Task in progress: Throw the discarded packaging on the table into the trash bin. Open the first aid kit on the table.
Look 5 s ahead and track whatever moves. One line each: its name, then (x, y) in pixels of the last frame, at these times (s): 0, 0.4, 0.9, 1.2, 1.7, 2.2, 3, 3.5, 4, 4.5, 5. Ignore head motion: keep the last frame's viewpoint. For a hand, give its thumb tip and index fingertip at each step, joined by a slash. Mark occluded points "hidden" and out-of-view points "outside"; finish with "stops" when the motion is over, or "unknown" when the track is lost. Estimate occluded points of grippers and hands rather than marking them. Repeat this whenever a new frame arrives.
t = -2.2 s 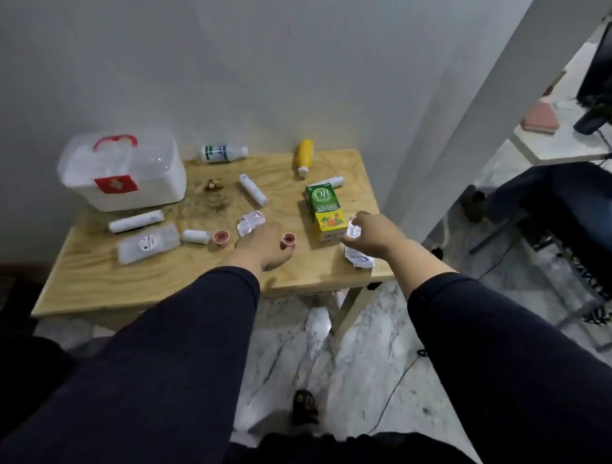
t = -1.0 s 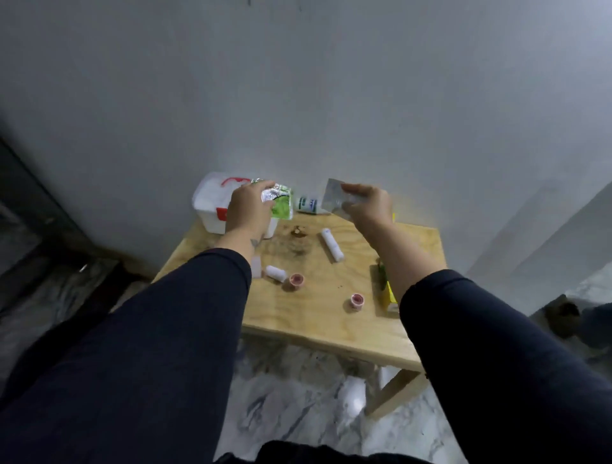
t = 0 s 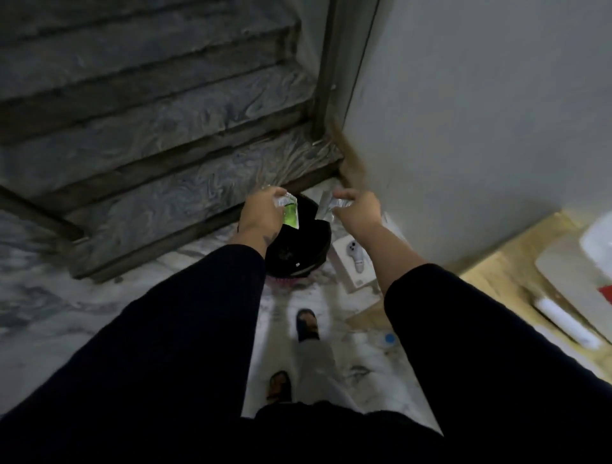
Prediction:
silver blister pack: (327, 205) (303, 215) (286, 240) (286, 240) hidden hidden hidden hidden hidden hidden hidden
white first aid kit with clear lid: (583, 273) (583, 273) (583, 273) (583, 273) (583, 273) (583, 273) (583, 273) outside outside outside outside
left hand: (277, 207)/(282, 191) (268, 203)/(272, 197) (272, 204)/(274, 196) (282, 192)/(284, 180) (389, 216)/(393, 193) outside (608, 274)/outside outside outside outside outside
right hand: (337, 208)/(335, 195) (306, 203)/(299, 196) (298, 206)/(297, 197) (305, 199)/(306, 186) (426, 234)/(436, 211) outside outside outside outside outside outside

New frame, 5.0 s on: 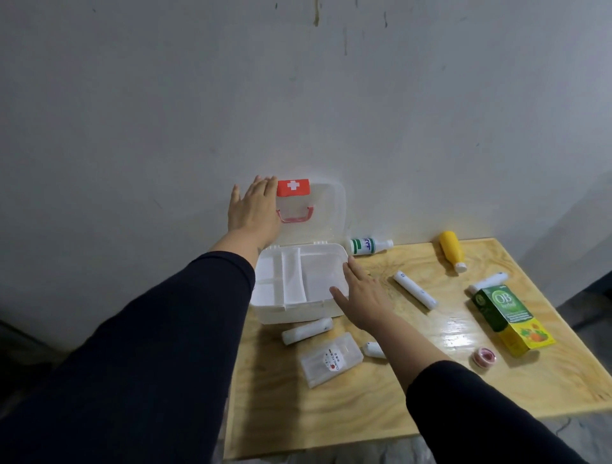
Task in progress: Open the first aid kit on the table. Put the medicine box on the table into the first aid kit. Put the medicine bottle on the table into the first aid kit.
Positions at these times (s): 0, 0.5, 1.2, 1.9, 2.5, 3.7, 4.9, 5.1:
green and yellow medicine box: (513, 320) (513, 320) (526, 315) (486, 263) (339, 262) (310, 280) stops
clear flat bottle with label: (331, 360) (331, 360) (331, 360) (331, 360) (331, 360) (331, 360) (327, 355) (329, 320)
left hand: (274, 206)/(270, 171) (381, 272)/(388, 246) (491, 332)/(488, 308) (448, 284)/(440, 264) (313, 294)/(287, 266) (304, 297)/(279, 266) (300, 387)/(279, 354) (292, 351)/(275, 325)
right hand: (331, 284)/(346, 259) (440, 317)/(443, 294) (520, 344)/(534, 327) (507, 283)/(503, 260) (351, 266)/(348, 243) (329, 276)/(316, 264) (350, 364)/(334, 343) (354, 329)/(338, 306)

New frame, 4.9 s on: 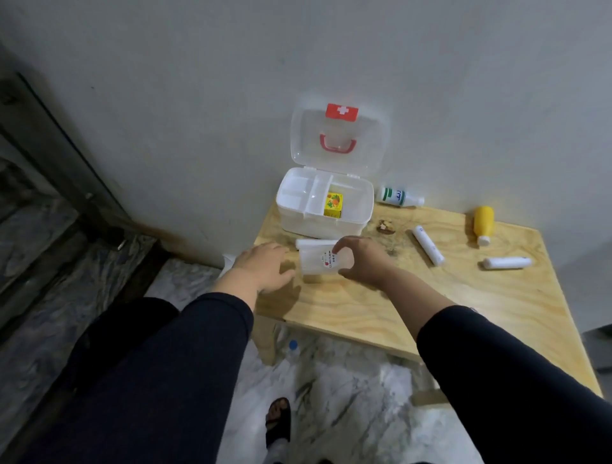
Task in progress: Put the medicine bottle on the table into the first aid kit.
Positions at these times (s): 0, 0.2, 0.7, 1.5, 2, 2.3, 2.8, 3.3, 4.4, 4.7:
clear flat bottle with label: (325, 258) (334, 225) (357, 190) (333, 198) stops
white bottle with green and blue label: (400, 197) (400, 197) (400, 197) (400, 197) (400, 197) (400, 197) (400, 197) (400, 200) (356, 197) (356, 199)
left hand: (295, 269)/(288, 246) (297, 239)/(291, 220) (319, 208)/(309, 188) (319, 213)/(311, 183) (326, 208)/(312, 180) (334, 209)/(318, 184) (337, 203)/(325, 185) (337, 198)/(328, 182) (331, 207)/(327, 185) (333, 204)/(327, 183)
right hand: (342, 271)/(335, 252) (352, 237)/(346, 217) (375, 191)/(367, 181) (327, 199)/(328, 189) (369, 191)/(371, 181) (409, 211)/(413, 201) (428, 205)/(425, 194) (417, 207)/(415, 199) (363, 185)/(361, 177) (359, 183)/(360, 173)

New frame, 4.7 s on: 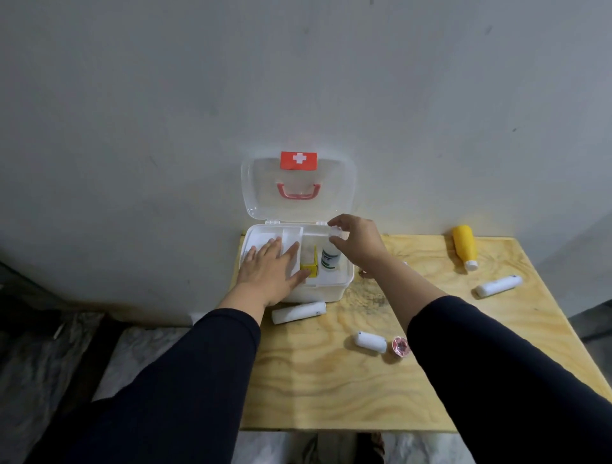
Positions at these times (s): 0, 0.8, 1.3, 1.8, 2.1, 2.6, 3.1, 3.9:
yellow bottle with white cap: (465, 246) (465, 246) (466, 241) (464, 240) (414, 232) (339, 248) (330, 263) (328, 259)
left hand: (308, 267)/(295, 239) (454, 252)/(446, 247) (445, 258)/(439, 256) (443, 251)/(438, 247) (391, 249)/(387, 239) (316, 277)/(310, 249) (316, 276)/(304, 253) (444, 262)/(436, 256)
right hand: (333, 236)/(332, 222) (496, 266)/(492, 257) (475, 262)/(474, 244) (480, 226)/(476, 214) (431, 211)/(430, 201) (346, 231)/(347, 219) (334, 254)/(332, 242) (484, 274)/(480, 268)

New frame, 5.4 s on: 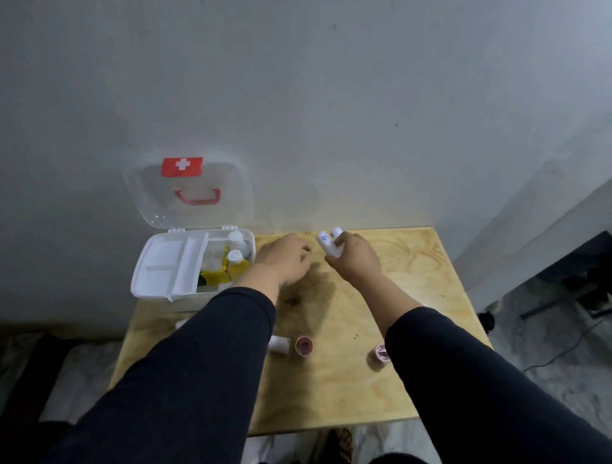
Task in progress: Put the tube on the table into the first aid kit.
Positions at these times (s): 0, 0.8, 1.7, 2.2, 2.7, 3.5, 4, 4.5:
long white tube: (328, 245) (201, 243) (207, 273) stops
long white tube: (338, 235) (219, 227) hidden hidden hidden hidden hidden hidden
long white tube: (182, 324) (182, 324) (182, 324) (182, 324) (182, 324) (188, 338) (163, 335) (153, 259)
short white tube: (279, 344) (279, 344) (279, 344) (279, 344) (238, 346) (207, 344) (186, 341) (162, 264)
left hand: (308, 253)/(313, 246) (182, 287)/(176, 264) (170, 272)/(175, 256) (185, 346)/(192, 334) (182, 397)/(188, 380) (154, 384)/(162, 368) (144, 375)/(151, 356) (135, 295)/(131, 268)
right hand: (327, 243)/(336, 252) (194, 258)/(203, 214) (200, 273)/(195, 255) (244, 334)/(234, 321) (243, 349)/(227, 343) (199, 351)/(198, 336) (172, 359)/(177, 340) (146, 263)/(164, 256)

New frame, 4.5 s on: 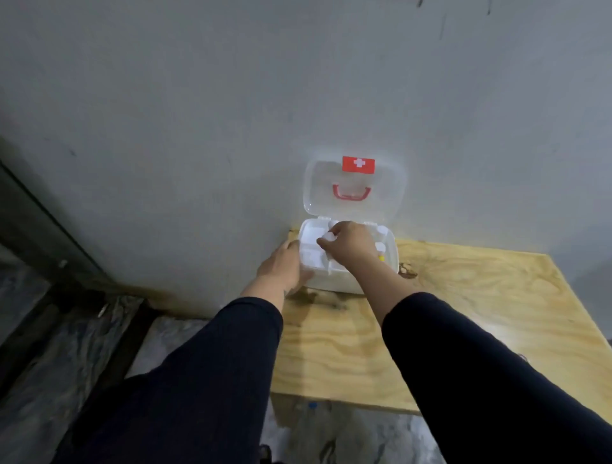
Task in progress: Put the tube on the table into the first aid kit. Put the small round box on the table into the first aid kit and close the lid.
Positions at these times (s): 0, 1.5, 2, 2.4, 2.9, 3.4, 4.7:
long white tube: (331, 235) (339, 252) stops
short white tube: (325, 243) (315, 255) stops
small round red box: (441, 342) (441, 342) (444, 341) (446, 342) (409, 302) hidden (311, 226)
small round red box: (522, 366) (522, 366) (512, 360) (460, 332) (449, 309) (388, 227) (329, 223)
left hand: (310, 264)/(300, 242) (459, 316)/(454, 302) (447, 334)/(440, 323) (434, 339)/(424, 326) (418, 311)/(410, 299) (357, 244)/(356, 232) (323, 266)/(309, 222)
right hand: (323, 239)/(330, 237) (515, 339)/(520, 335) (510, 361)/(499, 350) (455, 333)/(448, 320) (443, 312)/(436, 302) (380, 229)/(377, 216) (314, 225)/(326, 221)

